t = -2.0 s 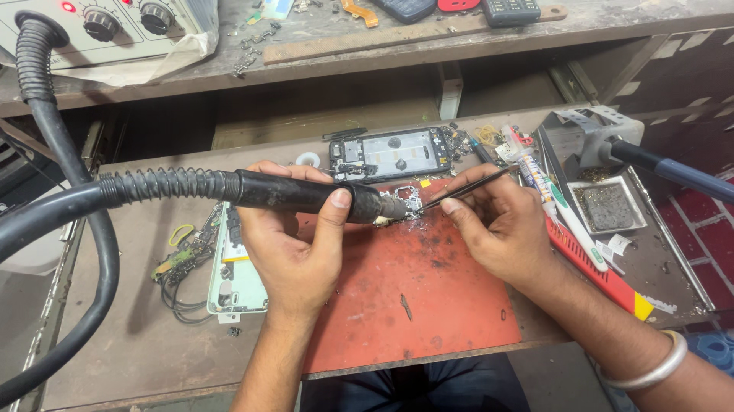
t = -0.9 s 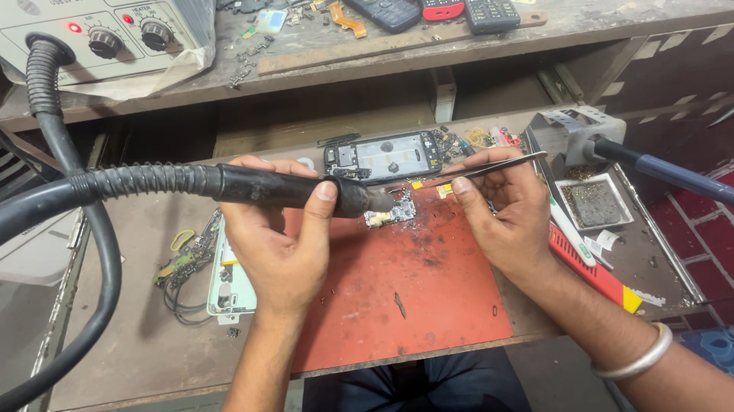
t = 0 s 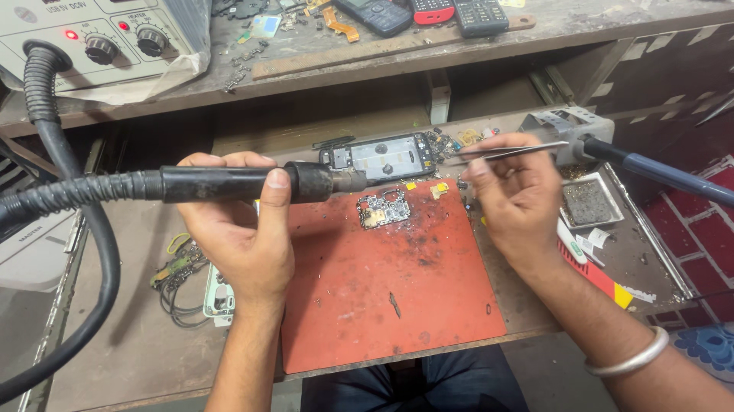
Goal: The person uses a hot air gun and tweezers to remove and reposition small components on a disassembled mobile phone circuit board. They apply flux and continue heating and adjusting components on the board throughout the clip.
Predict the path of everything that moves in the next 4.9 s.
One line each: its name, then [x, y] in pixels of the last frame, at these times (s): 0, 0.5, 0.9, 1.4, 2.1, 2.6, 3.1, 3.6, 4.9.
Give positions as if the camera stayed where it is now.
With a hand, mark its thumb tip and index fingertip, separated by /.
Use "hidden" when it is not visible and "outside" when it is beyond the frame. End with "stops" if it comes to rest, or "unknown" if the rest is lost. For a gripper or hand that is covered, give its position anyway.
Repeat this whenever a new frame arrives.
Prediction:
black tweezers: [508, 150] [497, 150] [490, 152] [485, 158] [473, 174] [437, 185] [434, 195] [463, 182] [446, 202]
tiny square yellow and cream component: [436, 195] [436, 195] [436, 195] [436, 195] [421, 188] [420, 194] [417, 200] [415, 210] [415, 210]
left hand: [281, 176]/[225, 166] [277, 182]/[221, 173] [278, 184]/[220, 175] [278, 185]/[221, 175] [277, 185]/[221, 174] [271, 184]/[212, 181] [273, 186]/[213, 179] [274, 185]/[215, 179] [280, 186]/[219, 178]
right hand: [475, 164]/[486, 144] [475, 161]/[483, 148] [470, 164]/[475, 153] [465, 168]/[470, 156] [455, 185]/[459, 176] [435, 192]/[427, 176] [435, 198]/[420, 184] [453, 182]/[450, 171] [451, 206]/[434, 195]

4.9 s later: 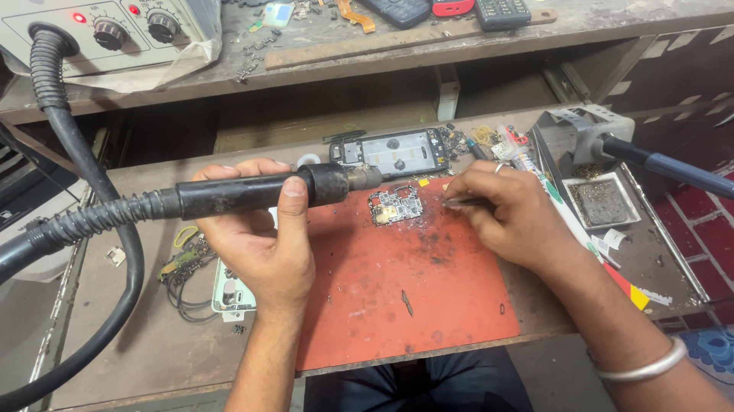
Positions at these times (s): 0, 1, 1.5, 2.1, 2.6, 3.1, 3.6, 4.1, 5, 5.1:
black tweezers: [464, 203] [454, 207] [453, 203] [458, 209] [505, 164] [509, 158] [498, 164] [486, 178] [482, 184] [483, 184]
right hand: [469, 207]/[452, 196] [457, 213]/[444, 202] [464, 209]/[449, 199] [452, 218]/[431, 176] [486, 165]/[475, 161] [501, 162]/[484, 167] [484, 177]/[485, 161] [469, 199]/[469, 181] [468, 198]/[468, 189] [468, 196]/[469, 187]

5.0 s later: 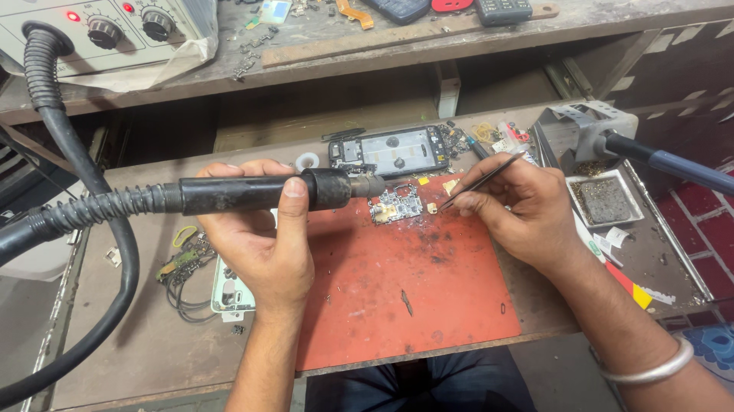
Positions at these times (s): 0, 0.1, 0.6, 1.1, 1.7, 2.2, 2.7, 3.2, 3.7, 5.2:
black hot air gun: [271, 192] [267, 192] [261, 191] [256, 191] [260, 191] [260, 191] [260, 189] [263, 189] stops
black tweezers: [481, 180] [481, 180] [452, 151] [458, 158] [442, 161] [444, 165] [471, 155] [480, 188] [447, 172] [449, 188]
tiny square yellow and cream component: [432, 208] [431, 206] [398, 186] [391, 196] [391, 196] [391, 197] [408, 189] [435, 192] stops
left hand: [298, 185]/[240, 174] [294, 183]/[237, 173] [288, 181]/[234, 176] [282, 180]/[228, 175] [288, 180]/[234, 175] [288, 180]/[231, 174] [288, 180]/[234, 174] [290, 180]/[235, 174] stops
right hand: [466, 194]/[467, 185] [466, 192]/[467, 183] [434, 169]/[435, 161] [433, 171]/[440, 159] [428, 171]/[431, 158] [422, 176]/[429, 167] [446, 166]/[450, 159] [455, 192]/[469, 181] [442, 182]/[450, 175] [442, 201]/[440, 187]

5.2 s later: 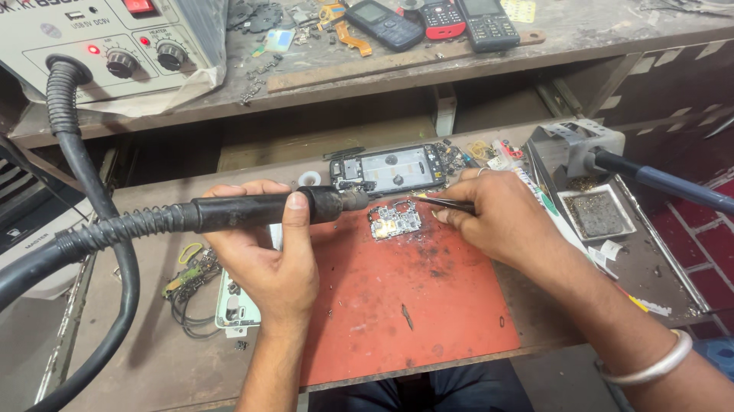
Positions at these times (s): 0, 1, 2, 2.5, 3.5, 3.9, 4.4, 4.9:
black tweezers: [447, 204] [490, 175] [479, 181] [442, 168] [430, 185] [427, 187] [434, 182] [442, 180]
tiny square yellow and cream component: [433, 208] [433, 208] [433, 208] [393, 209] [385, 215] stops
right hand: [440, 216]/[438, 204] [472, 193]/[465, 185] [463, 198]/[458, 191] [425, 189]/[425, 173] [417, 200]/[414, 191] [417, 203]/[414, 194] [417, 197]/[418, 185] [426, 192]/[426, 182]

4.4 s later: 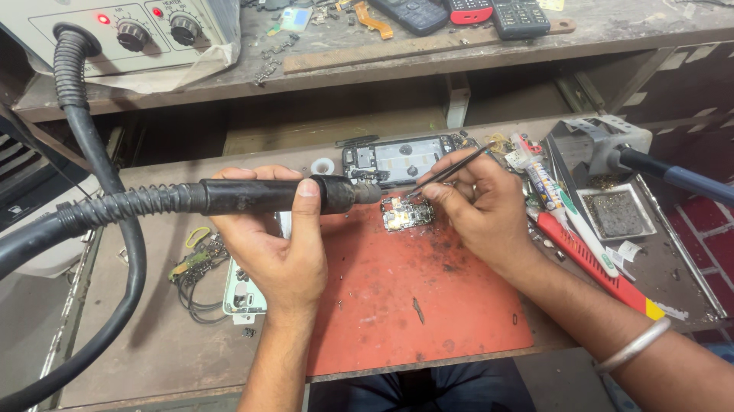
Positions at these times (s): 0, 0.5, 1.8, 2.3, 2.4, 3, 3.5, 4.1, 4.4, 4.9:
black tweezers: [450, 171] [458, 168] [445, 181] [444, 181] [443, 184] [439, 187] [440, 185] [448, 179] stops
right hand: [431, 185]/[433, 173] [440, 181]/[441, 170] [429, 192]/[428, 181] [427, 194]/[425, 181] [425, 196]/[424, 183] [424, 197]/[424, 186] [425, 198]/[425, 188] [434, 191]/[434, 186] stops

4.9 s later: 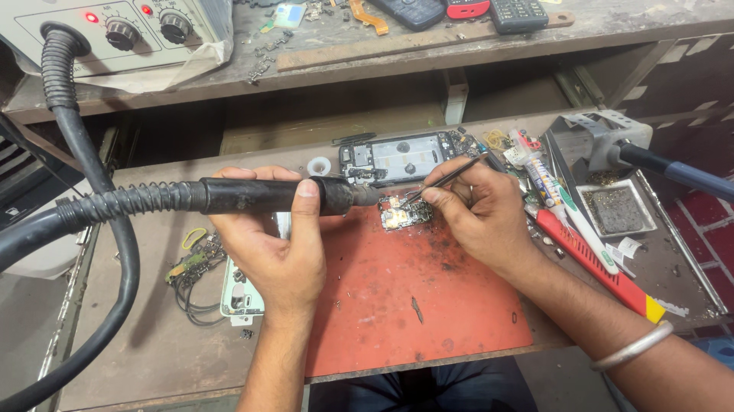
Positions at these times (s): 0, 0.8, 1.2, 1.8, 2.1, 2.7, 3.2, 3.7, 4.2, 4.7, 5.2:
black tweezers: [445, 179] [448, 177] [436, 187] [435, 188] [440, 186] [439, 183] [433, 189] [435, 187] [452, 171] [443, 178] [447, 177]
right hand: [431, 190]/[431, 185] [430, 188]/[430, 181] [422, 198]/[421, 190] [418, 197]/[420, 197] [423, 196]/[445, 214] [427, 194]/[427, 194] [419, 200]/[461, 226] [422, 199]/[458, 224] [435, 184]/[435, 178] [428, 191]/[427, 187] [430, 187]/[433, 182]

